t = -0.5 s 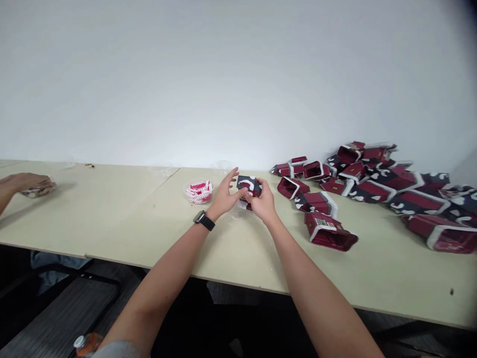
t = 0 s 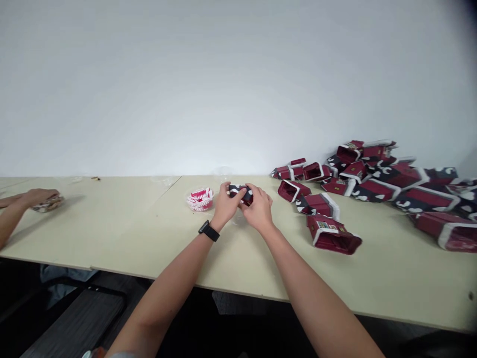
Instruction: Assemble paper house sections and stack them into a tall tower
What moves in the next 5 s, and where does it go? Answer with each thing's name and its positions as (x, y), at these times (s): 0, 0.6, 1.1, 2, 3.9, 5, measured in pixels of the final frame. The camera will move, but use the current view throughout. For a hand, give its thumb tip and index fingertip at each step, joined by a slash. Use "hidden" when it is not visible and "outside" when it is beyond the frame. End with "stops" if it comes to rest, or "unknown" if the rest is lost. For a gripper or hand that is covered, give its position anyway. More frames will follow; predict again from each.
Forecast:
maroon paper house with dark roof: (240, 195) (201, 197) (179, 190) (192, 191) (79, 215) hidden
maroon paper house with dark roof: (332, 234) (332, 234) (332, 234) (332, 234) (332, 234) (297, 235)
left hand: (245, 190)/(233, 183) (202, 185)/(193, 174) (177, 175)/(167, 169) (190, 181)/(182, 172) (184, 182)/(182, 176) (223, 188)/(227, 186)

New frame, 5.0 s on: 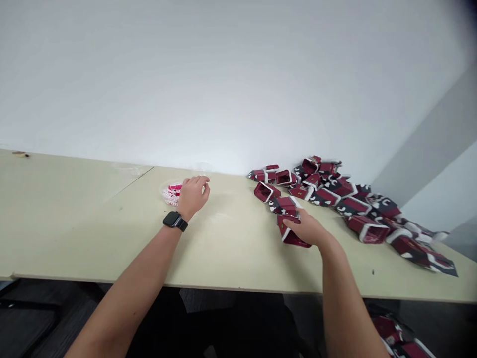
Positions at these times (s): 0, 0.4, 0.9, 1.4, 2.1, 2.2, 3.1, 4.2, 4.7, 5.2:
maroon paper house with dark roof: (272, 233) (261, 233) (259, 235) (248, 235) (238, 227) (238, 230) (239, 231) (238, 215) stops
small red and white lettered sign: hidden hidden hidden hidden (207, 185) (213, 187) (224, 191) (226, 214) stops
left hand: (205, 185)/(210, 183) (175, 182)/(175, 183) (174, 191)/(177, 190) (176, 189)/(177, 190) (201, 182)/(203, 188) (207, 185)/(209, 190) (227, 192)/(225, 194) (231, 210)/(229, 212) stops

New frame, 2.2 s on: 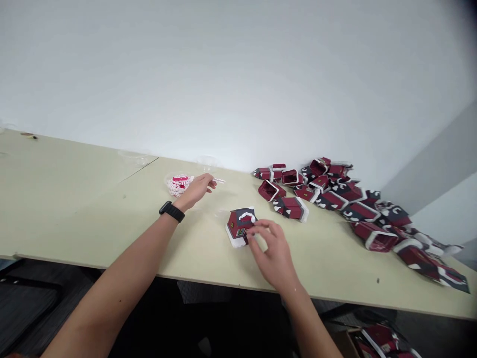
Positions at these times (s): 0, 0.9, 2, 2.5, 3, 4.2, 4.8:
maroon paper house with dark roof: (241, 226) (243, 227) (242, 210) (241, 210) (240, 210) (244, 211) (245, 212)
small red and white lettered sign: (218, 181) (230, 185) (230, 209) (231, 208) (231, 208) (237, 210) (242, 213)
left hand: (212, 178)/(213, 184) (233, 186)/(231, 188) (235, 205)/(233, 207) (236, 206)/(233, 206) (234, 207)/(232, 205) (245, 212)/(246, 202) (248, 214)/(241, 201)
right hand: (251, 234)/(247, 231) (235, 204)/(234, 182) (242, 222)/(240, 187) (241, 221)/(239, 188) (241, 222)/(239, 189) (239, 216)/(238, 194) (246, 216)/(241, 200)

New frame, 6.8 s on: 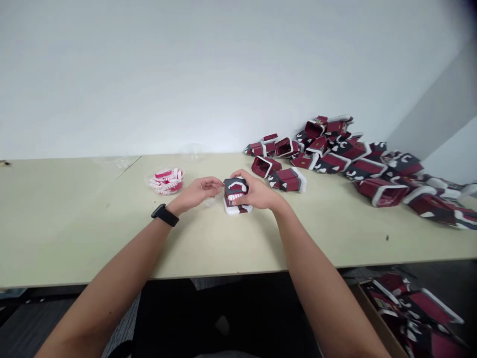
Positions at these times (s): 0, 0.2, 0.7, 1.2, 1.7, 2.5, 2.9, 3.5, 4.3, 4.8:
maroon paper house with dark roof: (237, 195) (236, 196) (234, 198) (230, 199) (230, 200) (232, 200) (230, 200) (219, 204) (24, 217) outside
small red and white lettered sign: (236, 197) (236, 197) (237, 198) (236, 199) (236, 199) (238, 199) (236, 199) (228, 204) (58, 210) hidden
left hand: (224, 192)/(223, 189) (224, 192)/(220, 191) (228, 196)/(225, 192) (228, 196)/(225, 195) (228, 197)/(227, 195) (231, 197)/(234, 188) (228, 190)/(231, 185) (227, 199)/(224, 193) (52, 203)/(42, 210) unknown
right hand: (233, 204)/(232, 181) (233, 204)/(232, 182) (234, 205)/(233, 182) (233, 207)/(234, 183) (233, 206)/(234, 183) (236, 206)/(235, 183) (232, 206)/(233, 183) (231, 186)/(233, 173) (230, 189)/(230, 179) (230, 193)/(228, 183)

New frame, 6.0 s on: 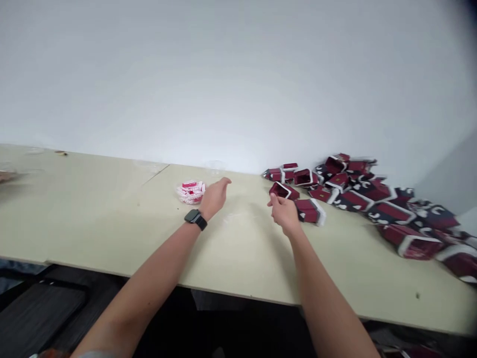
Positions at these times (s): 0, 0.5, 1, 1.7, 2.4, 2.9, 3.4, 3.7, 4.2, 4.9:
maroon paper house with dark roof: (308, 212) (304, 208) (285, 214) (258, 198) (252, 201) (255, 197) (255, 197) (258, 196) stops
small red and white lettered sign: hidden hidden hidden hidden hidden hidden (222, 181) (246, 191) (247, 198) (247, 198)
left hand: (224, 187)/(232, 184) (226, 190)/(234, 185) (227, 190)/(234, 188) (252, 195)/(252, 188) (219, 181)/(220, 178) (189, 188)/(190, 187) (219, 178)/(221, 182) (244, 188)/(242, 193) (250, 200)/(245, 203) (252, 195)/(246, 197)
right hand: (269, 193)/(268, 205) (299, 203)/(310, 193) (273, 201)/(288, 193) (273, 187)/(268, 189) (248, 201)/(255, 192) (253, 195)/(260, 191) (252, 196)/(259, 189) (254, 194)/(261, 190) (253, 194)/(262, 190) (251, 196)/(263, 186)

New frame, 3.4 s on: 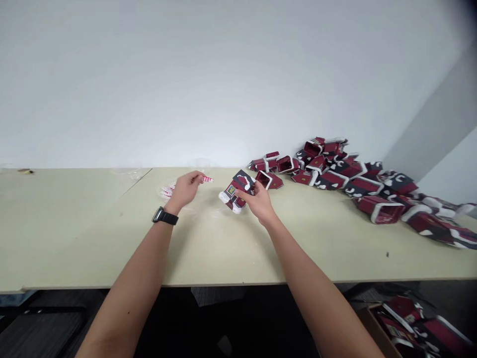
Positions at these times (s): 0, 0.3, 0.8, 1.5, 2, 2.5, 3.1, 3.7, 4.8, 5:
maroon paper house with dark roof: (238, 191) (241, 189) (243, 190) (243, 189) (237, 191) (238, 191) (234, 192) (234, 195) (235, 201) (234, 201)
small red and white lettered sign: (206, 179) (230, 186) (231, 193) (231, 192) (228, 193) (230, 195) (229, 189) (231, 195) (230, 200) (230, 200)
left hand: (201, 177)/(205, 181) (227, 184)/(226, 188) (234, 194)/(230, 198) (236, 190)/(230, 192) (235, 192)/(227, 196) (235, 194)/(229, 198) (233, 189)/(229, 184) (237, 195)/(234, 186) (230, 193)/(230, 193) (230, 193)/(230, 194)
right hand: (235, 190)/(243, 182) (238, 187)/(245, 183) (237, 188)/(246, 183) (235, 191)/(246, 179) (232, 195)/(240, 180) (232, 198)/(239, 180) (232, 194)/(236, 185) (235, 199)/(236, 187) (230, 202)/(235, 189) (230, 202)/(235, 190)

